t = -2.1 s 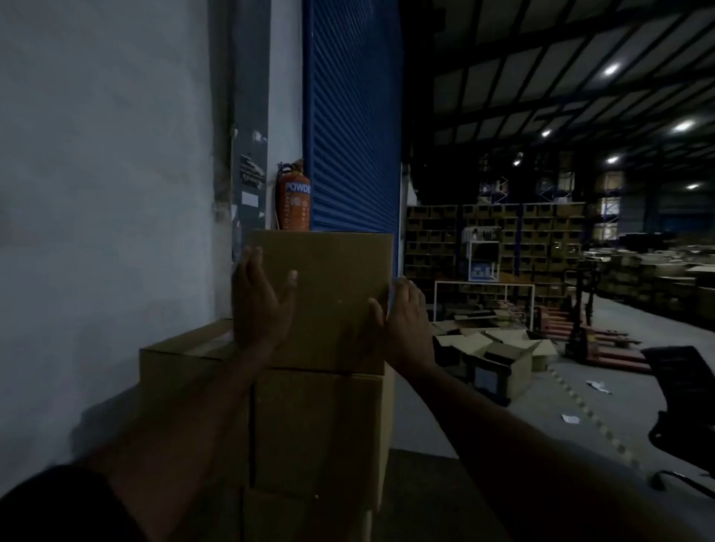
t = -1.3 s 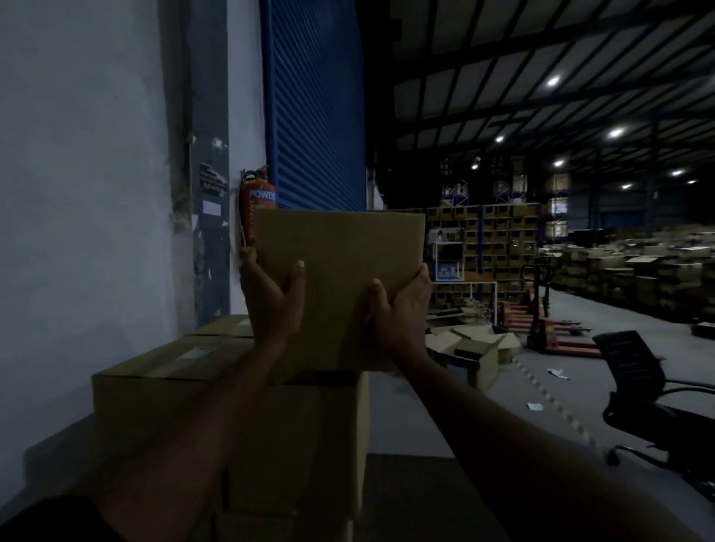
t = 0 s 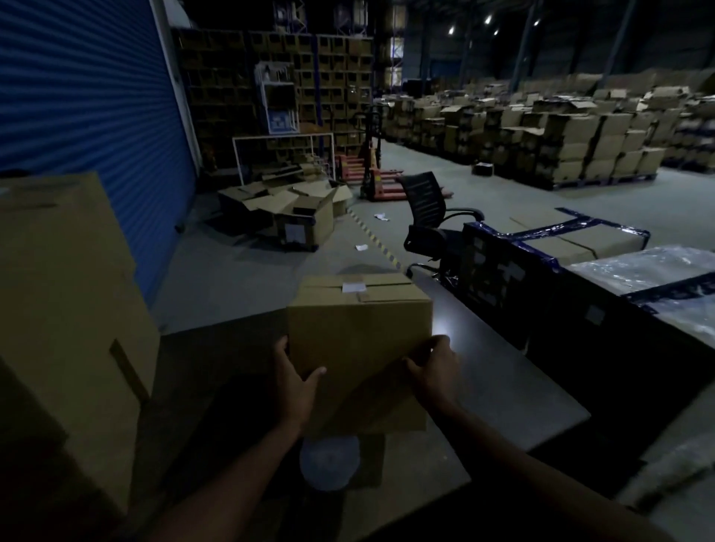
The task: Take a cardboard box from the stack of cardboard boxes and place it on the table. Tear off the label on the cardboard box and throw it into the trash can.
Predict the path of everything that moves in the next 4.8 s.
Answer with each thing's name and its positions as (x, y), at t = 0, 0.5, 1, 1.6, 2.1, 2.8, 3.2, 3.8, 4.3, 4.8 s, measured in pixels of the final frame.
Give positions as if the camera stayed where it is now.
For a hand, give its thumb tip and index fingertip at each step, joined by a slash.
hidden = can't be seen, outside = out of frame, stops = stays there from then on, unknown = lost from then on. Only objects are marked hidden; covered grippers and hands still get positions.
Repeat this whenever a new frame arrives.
brown cardboard box: (360, 352) (360, 339) (356, 340) (356, 337) (357, 336) (357, 336) (357, 335) (357, 331) (354, 340) (354, 340)
left hand: (325, 371)/(287, 339) (301, 361)/(293, 350) (340, 311)/(297, 289) (340, 321)/(327, 281) (351, 323)/(323, 285) (351, 324)/(321, 281) (351, 323)/(319, 279) (350, 321)/(315, 281) (345, 316)/(297, 283) (348, 315)/(313, 288)
right hand: (403, 361)/(423, 346) (432, 340)/(423, 348) (366, 306)/(371, 300) (370, 325)/(375, 318) (359, 311)/(359, 306) (359, 310)/(356, 301) (362, 309)/(359, 304) (367, 325)/(376, 314) (367, 309)/(369, 309) (359, 312)/(362, 309)

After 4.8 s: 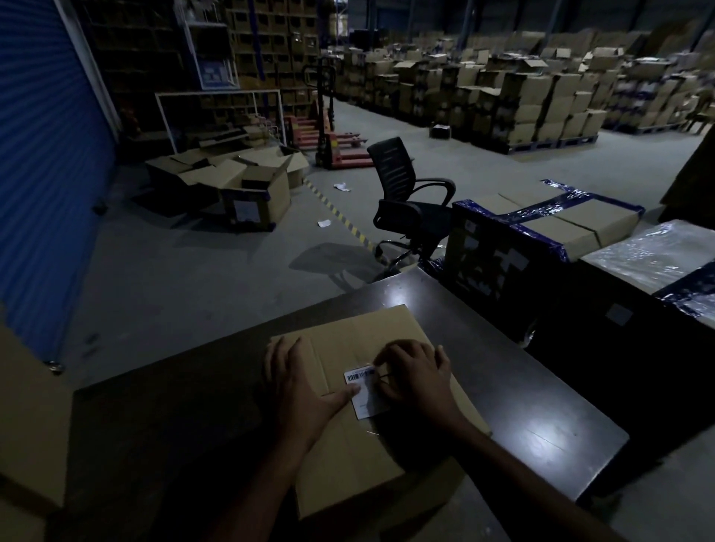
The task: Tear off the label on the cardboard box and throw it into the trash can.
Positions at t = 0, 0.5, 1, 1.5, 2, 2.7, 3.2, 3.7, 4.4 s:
brown cardboard box: (371, 419) (370, 419) (371, 421) (375, 417) (371, 427) (371, 429) (371, 429) (371, 428) (352, 415)
left hand: (361, 385)/(298, 335) (359, 384)/(297, 336) (359, 385)/(299, 340) (364, 380)/(320, 312) (373, 394)/(303, 337) (372, 394)/(295, 337) (373, 394)/(294, 336) (372, 393)/(296, 334) (337, 382)/(271, 350)
right hand: (375, 377)/(374, 363) (373, 378)/(369, 361) (385, 375)/(376, 358) (385, 390)/(387, 381) (376, 384)/(376, 369) (378, 388)/(376, 373) (378, 393)/(382, 376) (391, 390)/(402, 377) (381, 393)/(382, 371)

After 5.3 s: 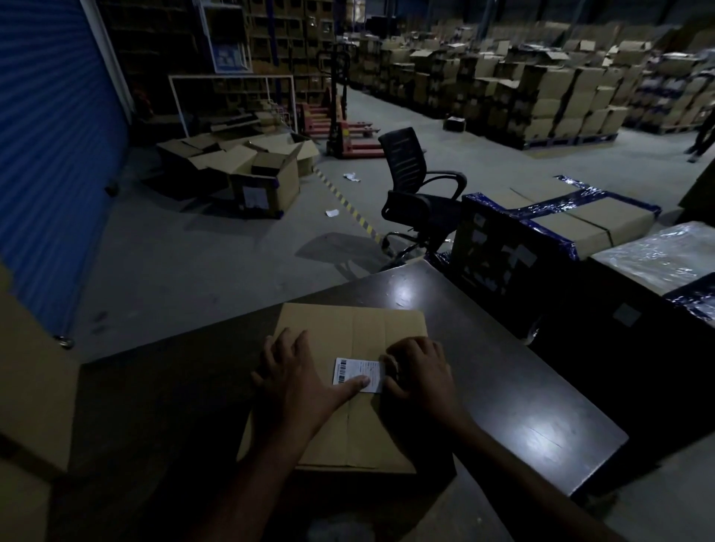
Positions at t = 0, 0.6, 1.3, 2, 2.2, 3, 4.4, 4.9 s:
brown cardboard box: (349, 402) (348, 401) (343, 399) (354, 405) (354, 402) (357, 407) (343, 410) (313, 396)
white barcode label: (357, 374) (357, 374) (357, 374) (357, 374) (357, 374) (366, 371) (448, 368) (682, 468)
left hand: (365, 374)/(301, 328) (365, 375)/(302, 328) (365, 372)/(301, 328) (348, 367)/(283, 313) (368, 376)/(310, 322) (365, 378)/(314, 327) (317, 354)/(316, 339) (528, 423)/(524, 390)
right hand: (381, 376)/(388, 355) (381, 374)/(383, 355) (388, 387)/(397, 367) (392, 374)/(393, 362) (383, 362)/(387, 350) (379, 357)/(376, 345) (428, 351)/(428, 347) (577, 446)/(573, 435)

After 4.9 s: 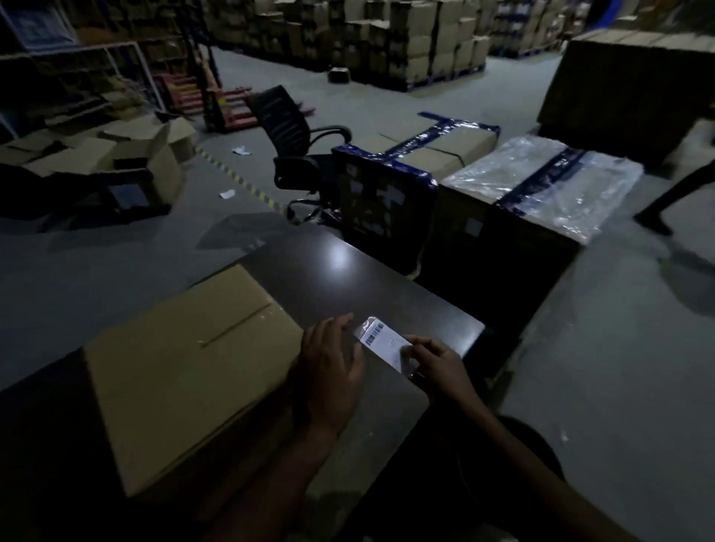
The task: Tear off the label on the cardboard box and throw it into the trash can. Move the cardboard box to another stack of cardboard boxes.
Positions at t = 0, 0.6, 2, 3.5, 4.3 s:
brown cardboard box: (201, 391) (201, 391) (201, 391) (304, 233) (301, 226)
white barcode label: (388, 344) (556, 460) hidden hidden hidden
left hand: (357, 345)/(351, 318) (524, 466)/(516, 424) (265, 362)/(238, 341) (296, 213)/(248, 193) (247, 215)/(216, 209)
right hand: (404, 350)/(399, 342) (562, 481)/(556, 476) (319, 345)/(325, 323) (336, 185)/(345, 171) (264, 221)/(260, 203)

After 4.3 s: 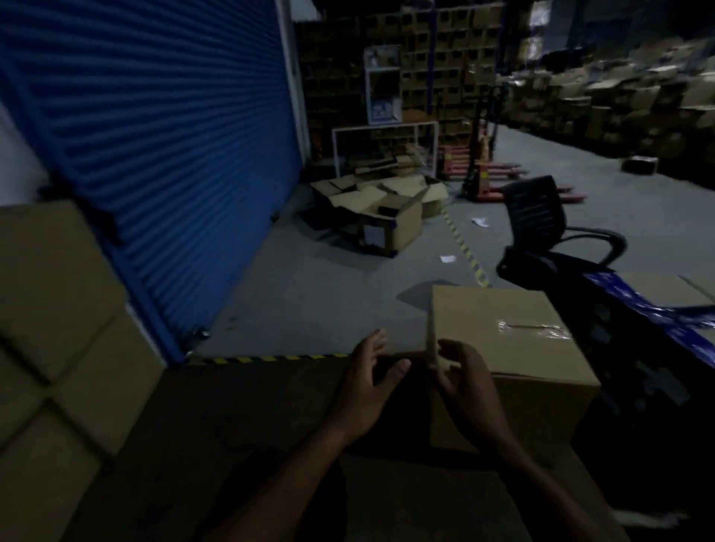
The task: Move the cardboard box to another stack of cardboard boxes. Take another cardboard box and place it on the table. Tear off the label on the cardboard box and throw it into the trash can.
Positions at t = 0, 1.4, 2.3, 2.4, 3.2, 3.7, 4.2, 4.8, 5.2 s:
left hand: (410, 361)/(387, 332) outside outside outside outside/(227, 524) outside/(282, 454) outside/(286, 457) stops
right hand: (429, 369)/(437, 343) outside outside outside outside/(453, 533) outside/(384, 509) (352, 535)/(359, 509) (344, 539)/(348, 500) (362, 526)/(363, 509)

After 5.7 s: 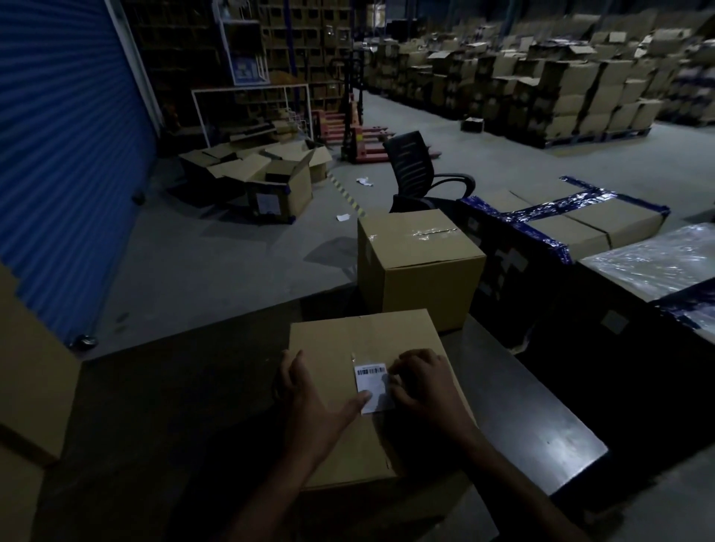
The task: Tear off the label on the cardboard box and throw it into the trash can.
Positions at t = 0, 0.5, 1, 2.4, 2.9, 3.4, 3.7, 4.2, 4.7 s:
brown cardboard box: (377, 413) (378, 419) (373, 422) (368, 429) (369, 430) (345, 436) stops
left hand: (367, 393)/(298, 345) (364, 374)/(314, 313) (353, 390)/(300, 332) (352, 390)/(302, 333) (355, 391)/(301, 334) (326, 399)/(254, 365) (336, 393)/(267, 341) (337, 396)/(273, 344) (337, 397)/(276, 345)
right hand: (389, 386)/(390, 371) (378, 408)/(385, 386) (360, 393)/(358, 372) (367, 387)/(363, 369) (368, 388)/(369, 378) (357, 403)/(358, 380) (358, 396)/(363, 374) (358, 395)/(361, 377) (365, 392)/(372, 376)

